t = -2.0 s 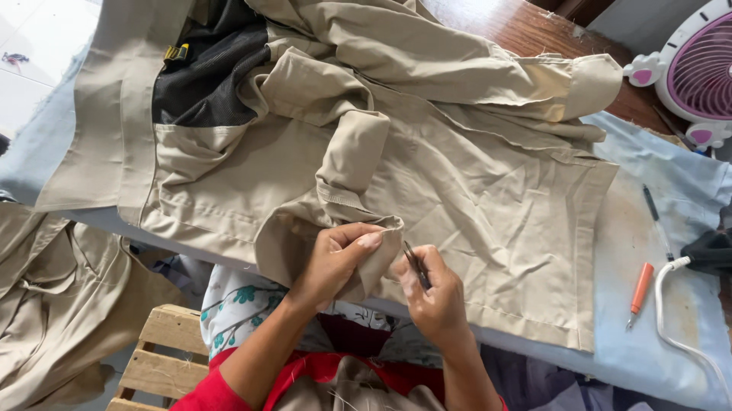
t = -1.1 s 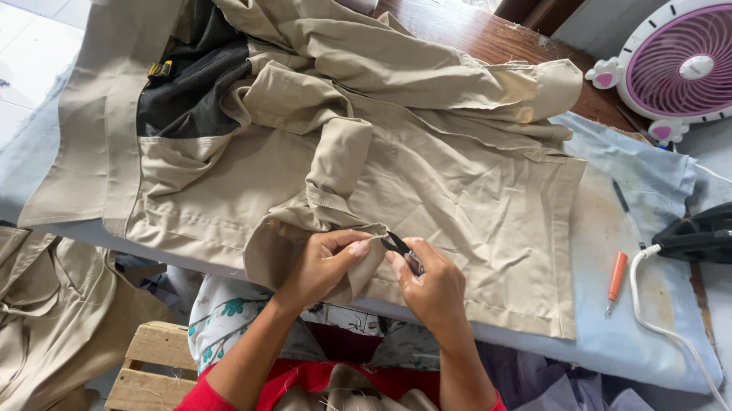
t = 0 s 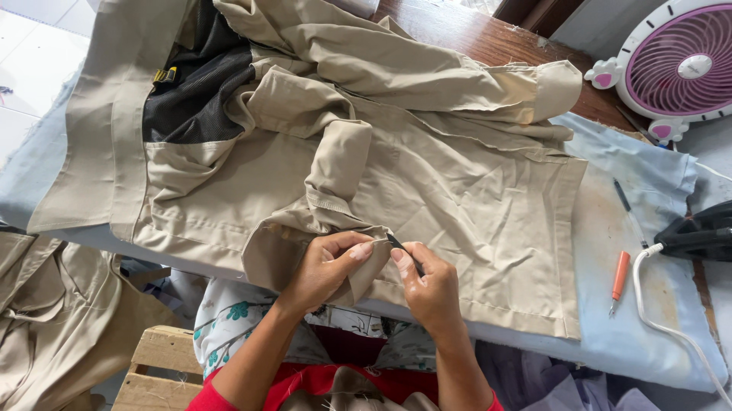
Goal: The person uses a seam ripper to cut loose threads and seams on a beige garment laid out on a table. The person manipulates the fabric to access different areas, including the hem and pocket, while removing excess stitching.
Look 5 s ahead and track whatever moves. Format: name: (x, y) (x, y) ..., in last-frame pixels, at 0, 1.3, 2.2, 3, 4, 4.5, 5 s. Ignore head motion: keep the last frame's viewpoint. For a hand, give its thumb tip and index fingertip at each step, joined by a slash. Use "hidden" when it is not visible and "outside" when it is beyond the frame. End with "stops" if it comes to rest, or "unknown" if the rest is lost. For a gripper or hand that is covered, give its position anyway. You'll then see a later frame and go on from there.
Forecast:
black-bladed thread snips: (405, 252) (399, 263) (375, 256) (371, 256) (401, 284) (387, 264) (400, 267)
left hand: (373, 246)/(383, 242) (347, 223)/(353, 225) (326, 223)/(332, 222) (328, 221)/(329, 219) (346, 231)/(351, 232) (338, 225)/(346, 226) (346, 231)/(354, 232)
right hand: (397, 251)/(395, 256) (380, 249)/(376, 250) (366, 259)/(370, 246) (358, 256)/(366, 246) (374, 275)/(371, 284) (374, 266)/(379, 258) (374, 262)/(380, 252)

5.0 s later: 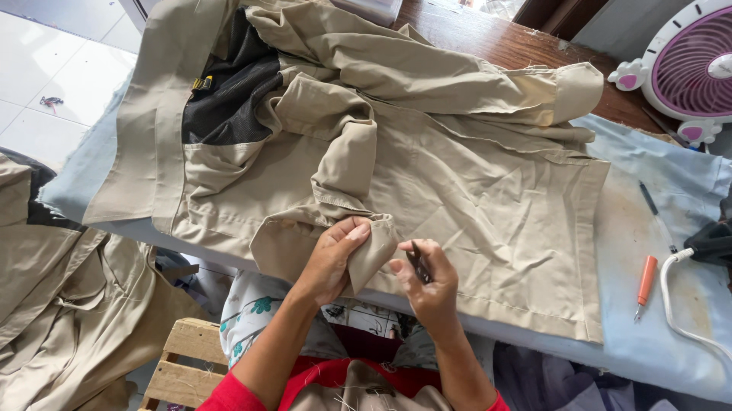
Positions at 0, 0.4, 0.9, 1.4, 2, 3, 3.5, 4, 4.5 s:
black-bladed thread snips: (419, 264) (428, 265) (420, 272) (415, 255) (438, 251) (479, 243) (472, 241) (456, 261) (428, 266)
left hand: (366, 229)/(374, 230) (383, 238)/(388, 229) (387, 242)/(390, 242) (387, 239)/(390, 244) (397, 264)/(401, 250) (303, 229)/(316, 227) (309, 247)/(335, 225) (348, 254)/(353, 236) (332, 254)/(353, 241)
right hand: (394, 258)/(399, 249) (401, 256)/(401, 264) (398, 258)/(398, 263) (399, 255)/(412, 256) (421, 246)/(417, 257) (453, 230)/(449, 235) (448, 233)/(447, 241) (433, 246)/(443, 230) (400, 255)/(394, 251)

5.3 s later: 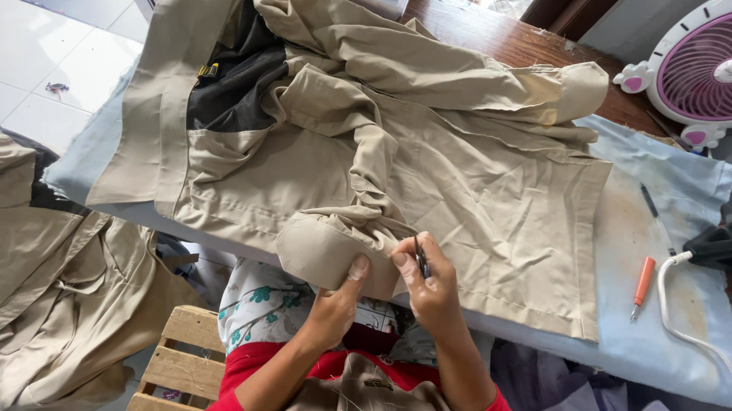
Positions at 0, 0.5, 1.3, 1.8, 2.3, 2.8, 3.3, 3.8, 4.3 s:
black-bladed thread snips: (421, 259) (438, 309) (436, 283) (407, 268) (408, 267) (443, 281) (437, 270) (465, 265) (447, 258)
left hand: (363, 259)/(371, 239) (351, 247)/(363, 236) (360, 252)/(374, 245) (370, 259)/(374, 237) (371, 260)/(377, 238) (380, 275)/(387, 265) (371, 271)/(380, 251) (354, 256)/(341, 235) (313, 241)/(314, 250)
right hand: (399, 253)/(397, 262) (409, 298)/(414, 318) (412, 289)/(414, 260) (413, 273)/(406, 253) (417, 273)/(409, 254) (419, 276)/(418, 291) (402, 276)/(404, 264) (454, 255)/(451, 251) (439, 257)/(440, 251)

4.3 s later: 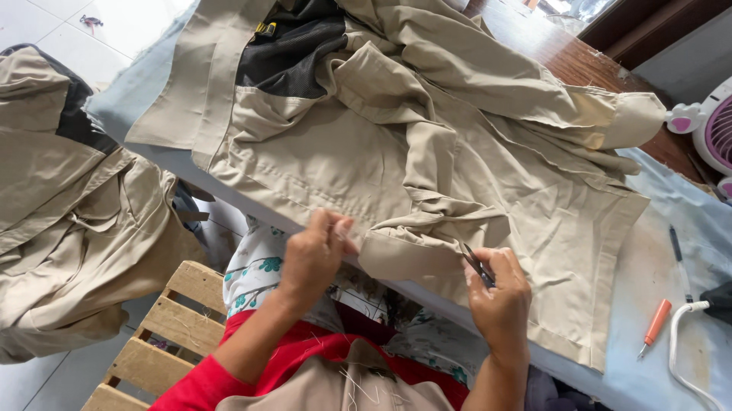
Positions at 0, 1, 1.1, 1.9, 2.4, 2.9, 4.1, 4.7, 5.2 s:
black-bladed thread snips: (478, 266) (375, 277) (373, 277) (368, 273) (371, 279) (380, 264) (441, 242) (456, 230) (455, 236)
left hand: (346, 225)/(345, 233) (351, 260)/(344, 272) (350, 260)/(344, 274) (353, 265)/(350, 281) (353, 264)/(351, 280) (335, 255)/(337, 270) (374, 272)/(367, 258) (344, 263)/(356, 242) (379, 249)/(379, 215)
right hand: (469, 263)/(472, 258) (386, 285)/(379, 263) (386, 285)/(377, 265) (385, 282)/(374, 264) (387, 289)/(376, 271) (391, 277)/(381, 257) (441, 242)/(432, 217) (428, 229)/(424, 235) (421, 230)/(419, 233)

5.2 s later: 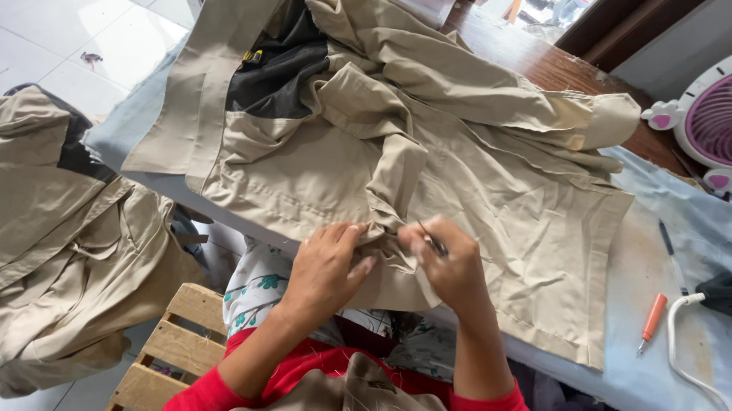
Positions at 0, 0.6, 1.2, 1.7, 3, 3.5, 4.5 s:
beige shirt with black mesh lining: (396, 160) (392, 155) (384, 151) (385, 155) (391, 158) (391, 159) (377, 152)
black-bladed thread snips: (435, 242) (492, 298) (565, 367) (611, 271) (530, 305) (504, 290) (546, 279)
left hand: (367, 260)/(365, 227) (360, 243)/(366, 239) (403, 252)/(399, 224) (342, 105)/(347, 86) (354, 207)/(340, 198) (466, 250)/(466, 244) (464, 240)/(469, 239)
right hand: (402, 239)/(401, 242) (481, 287)/(455, 291) (544, 338)/(520, 326) (583, 261)/(558, 250) (517, 305)/(512, 285) (490, 281)/(485, 277) (543, 255)/(526, 237)

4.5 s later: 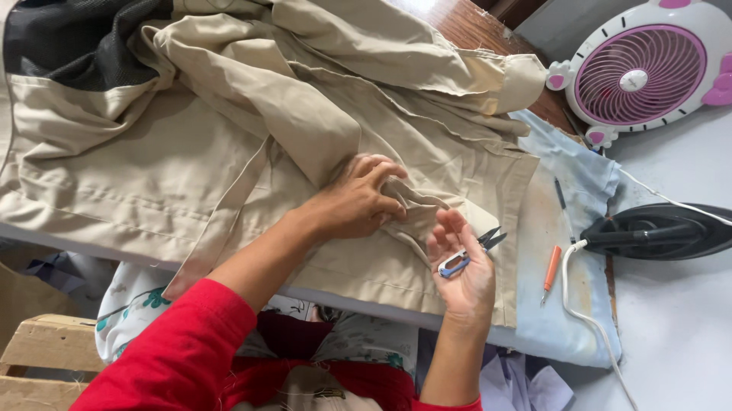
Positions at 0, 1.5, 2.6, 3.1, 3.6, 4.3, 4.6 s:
beige shirt with black mesh lining: (280, 123) (301, 128) (305, 125) (304, 130) (304, 132) (297, 130) (297, 129)
black-bladed thread snips: (472, 252) (408, 236) (424, 243) (457, 239) (286, 199) (288, 198) (270, 195)
left hand: (390, 221)/(396, 219) (402, 221)/(395, 217) (404, 248)/(395, 241) (253, 181)/(230, 150) (234, 174)/(229, 142) (230, 172)/(231, 151) (228, 170)/(229, 152)
right hand: (468, 228)/(451, 210) (413, 250)/(408, 237) (420, 242)/(418, 227) (443, 237)/(430, 229) (285, 207)/(278, 191) (272, 209)/(272, 197) (276, 206)/(273, 203)

